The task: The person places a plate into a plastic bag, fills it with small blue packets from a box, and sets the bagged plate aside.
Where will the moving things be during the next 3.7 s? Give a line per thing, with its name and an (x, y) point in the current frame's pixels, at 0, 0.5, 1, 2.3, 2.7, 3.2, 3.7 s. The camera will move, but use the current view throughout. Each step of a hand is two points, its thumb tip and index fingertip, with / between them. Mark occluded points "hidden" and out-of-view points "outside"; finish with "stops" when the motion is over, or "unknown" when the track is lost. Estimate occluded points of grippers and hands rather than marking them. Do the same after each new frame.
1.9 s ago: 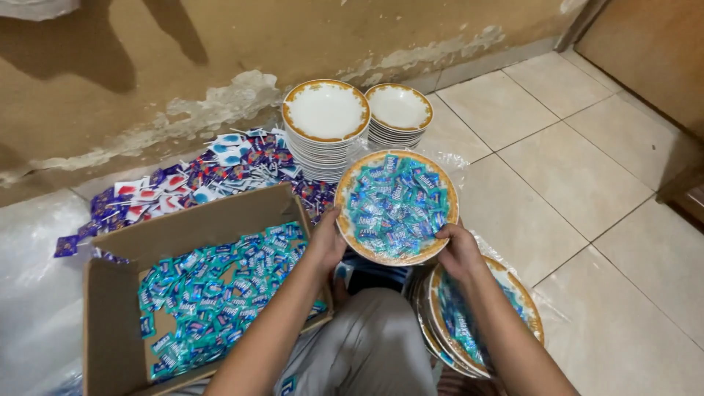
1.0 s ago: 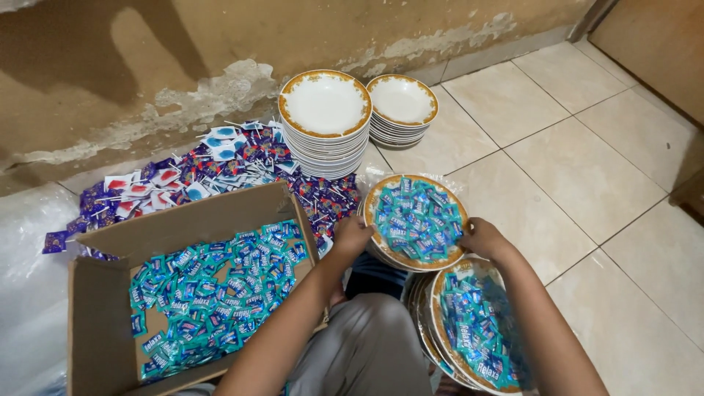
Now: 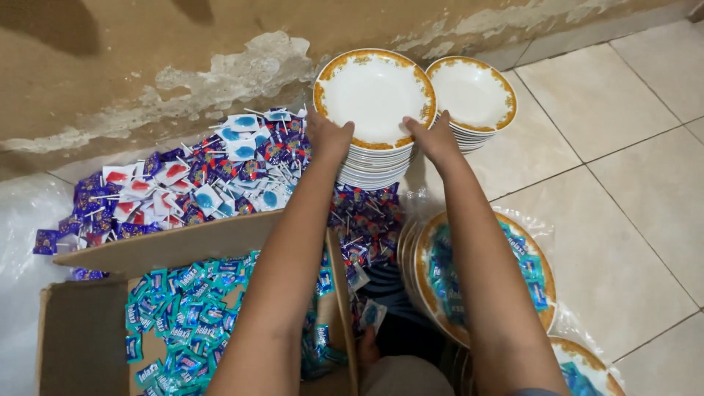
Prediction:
white gold-rimmed plate: (374, 99) (374, 121) (296, 247) (345, 277) stops
clear plastic bag: (22, 286) (22, 286) (22, 286) (22, 286) (40, 284) (227, 271) (337, 267)
left hand: (350, 123)/(308, 109) (346, 140)/(321, 125) (257, 250)/(245, 241) (158, 307)/(165, 289) (158, 285)/(159, 279) (226, 259)/(196, 206) (297, 253)/(298, 252)
right hand: (405, 118)/(447, 112) (409, 137)/(425, 125) (340, 242)/(342, 210) (194, 287)/(189, 273) (188, 266)/(182, 269) (346, 180)/(331, 170) (437, 199)/(456, 198)

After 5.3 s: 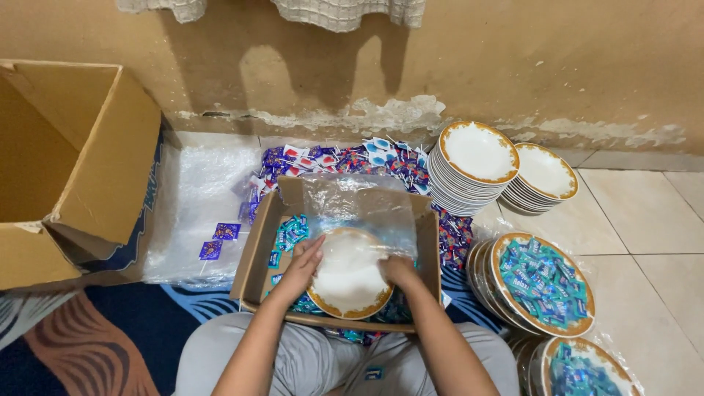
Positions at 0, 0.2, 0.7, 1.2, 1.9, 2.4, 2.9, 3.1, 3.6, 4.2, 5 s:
white gold-rimmed plate: (349, 273) (346, 270) (364, 338) (361, 306) (374, 255) (358, 270) (343, 293) (341, 298) (344, 301) (346, 295) (352, 297)
clear plastic bag: (357, 220) (344, 216) (335, 219) (344, 216) (357, 210) (353, 241) (346, 296) (349, 311) (348, 327) (348, 316) (348, 311)
left hand: (318, 252)/(324, 237) (306, 243)/(308, 233) (297, 244)/(299, 230) (310, 253)/(304, 230) (327, 275)/(318, 249) (313, 282)/(314, 262) (285, 312)/(291, 295) (288, 340)/(302, 324) (297, 346)/(288, 322) (292, 324)/(302, 316) (300, 328)/(300, 321)
right hand: (383, 275)/(388, 267) (371, 265)/(385, 251) (401, 301)/(397, 262) (398, 281)/(396, 252) (411, 261)/(417, 252) (412, 264)/(408, 278) (411, 317)/(401, 315) (422, 335)/(405, 331) (418, 335)/(416, 326) (398, 341)/(399, 326) (385, 336)/(402, 315)

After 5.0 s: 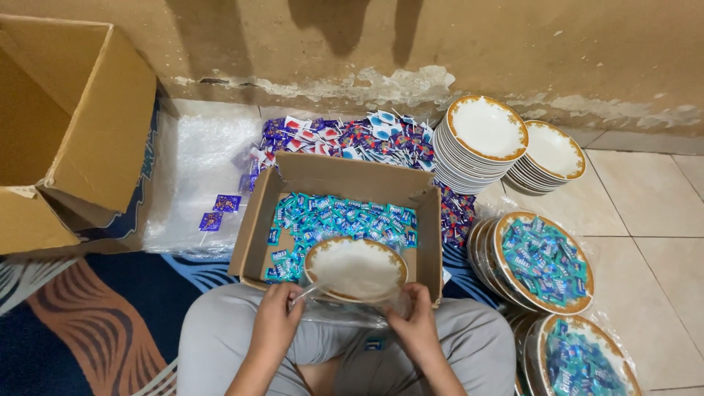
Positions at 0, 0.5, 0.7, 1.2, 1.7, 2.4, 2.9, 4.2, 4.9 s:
white gold-rimmed plate: (355, 270) (356, 267) (350, 272) (350, 279) (348, 271) (357, 281) (361, 284) (352, 250) (352, 250)
clear plastic bag: (351, 284) (352, 287) (351, 289) (352, 292) (349, 283) (357, 289) (371, 294) (354, 262) (354, 262)
left hand: (303, 300)/(303, 292) (298, 289)/(307, 279) (302, 288)/(309, 276) (299, 287)/(292, 277) (296, 297)/(302, 284) (296, 275)/(298, 271) (348, 280)/(350, 269) (302, 217)/(309, 197) (286, 225)/(287, 225)
right hand: (387, 309)/(405, 289) (385, 310)/(392, 292) (411, 293)/(405, 287) (410, 291)/(418, 295) (407, 310)/(401, 300) (412, 285)/(413, 285) (414, 281)/(415, 286) (397, 225)/(387, 209) (410, 235)/(409, 235)

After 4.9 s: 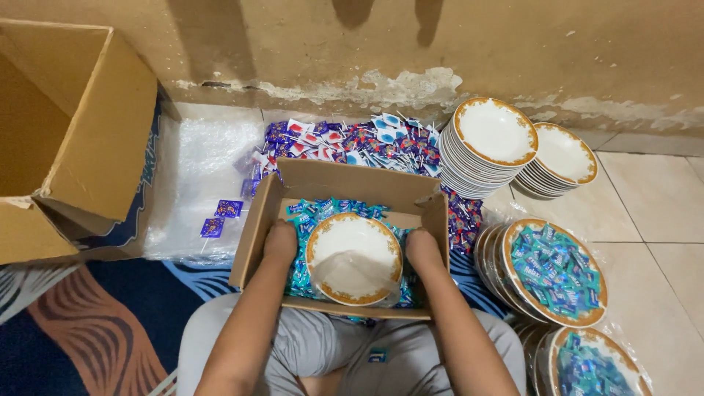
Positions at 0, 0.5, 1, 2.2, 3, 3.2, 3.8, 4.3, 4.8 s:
small blue candy packet: hidden (400, 260) (350, 236) stops
small blue candy packet: hidden (288, 227) (310, 232) (339, 265) (353, 262) (353, 262) (353, 262) hidden hidden
small blue candy packet: hidden hidden hidden hidden hidden hidden (388, 261) (359, 270) (357, 270)
left hand: (287, 230)/(288, 230) (298, 227)/(294, 224) (307, 239)/(308, 227) (332, 269)/(341, 258) (298, 233)/(305, 225) (299, 275)/(301, 246) (290, 261)/(294, 257) (292, 257)/(296, 254) (294, 262)/(296, 249)
right hand: (413, 241)/(412, 241) (397, 268)/(392, 251) (403, 249)/(402, 240) (402, 288)/(405, 279) (409, 276)/(403, 276) (404, 273)/(399, 274) (389, 272)/(377, 255) (361, 289)/(351, 268) (394, 305)/(401, 270)

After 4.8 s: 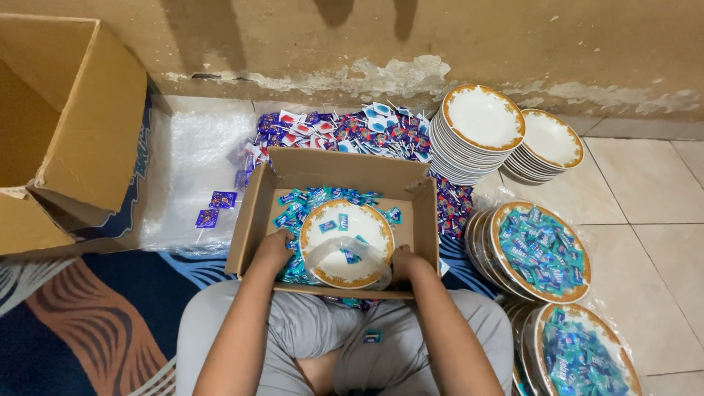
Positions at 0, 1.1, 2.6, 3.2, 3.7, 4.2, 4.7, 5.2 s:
small blue candy packet: hidden (394, 249) (385, 246) (360, 253) (360, 253) (360, 253) hidden hidden
small blue candy packet: hidden hidden hidden (289, 238) (290, 238) (301, 226) (337, 251) (340, 254)
left hand: (290, 251)/(293, 239) (352, 260)/(363, 254) (289, 242)/(290, 238) (291, 245)/(293, 235) (292, 245)/(295, 234) (308, 233)/(310, 220) (338, 251)/(345, 232) (297, 280)/(298, 256)
right hand: (389, 290)/(395, 257) (398, 250)/(396, 245) (383, 256)/(375, 242) (376, 251)/(366, 242) (401, 272)/(399, 270) (401, 246)/(403, 246) stops

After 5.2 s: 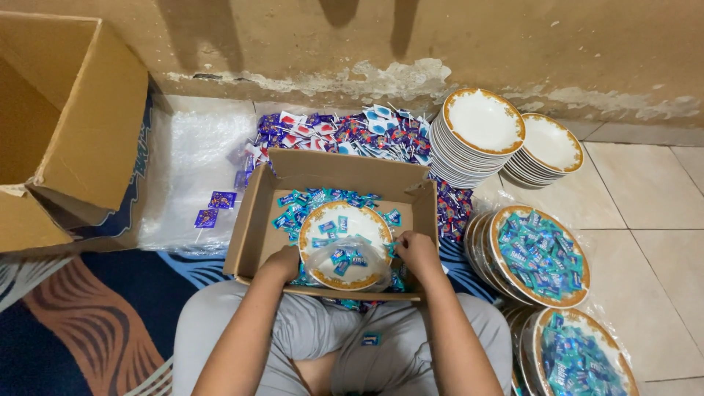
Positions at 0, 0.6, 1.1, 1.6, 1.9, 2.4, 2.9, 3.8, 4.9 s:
small blue candy packet: (393, 246) (383, 247) (363, 264) hidden hidden hidden hidden hidden hidden
small blue candy packet: hidden hidden hidden hidden hidden (283, 227) (341, 256) hidden hidden
small blue candy packet: hidden hidden hidden hidden hidden (393, 254) (393, 250) (391, 249) (352, 255)
left hand: (295, 280)/(297, 257) (283, 242)/(287, 235) (285, 239)/(288, 232) (286, 239)/(289, 232) (285, 238)/(289, 232) (285, 231)/(288, 224) (332, 262)/(340, 250) (287, 260)/(286, 261) (283, 239)/(283, 235)
right hand: (399, 246)/(398, 245) (390, 249)/(389, 243) (370, 262)/(367, 256) (391, 287)/(392, 285) (395, 287)/(396, 281) (403, 250)/(399, 250) (402, 247)/(397, 246) (401, 247)/(395, 245) (366, 258)/(359, 251)

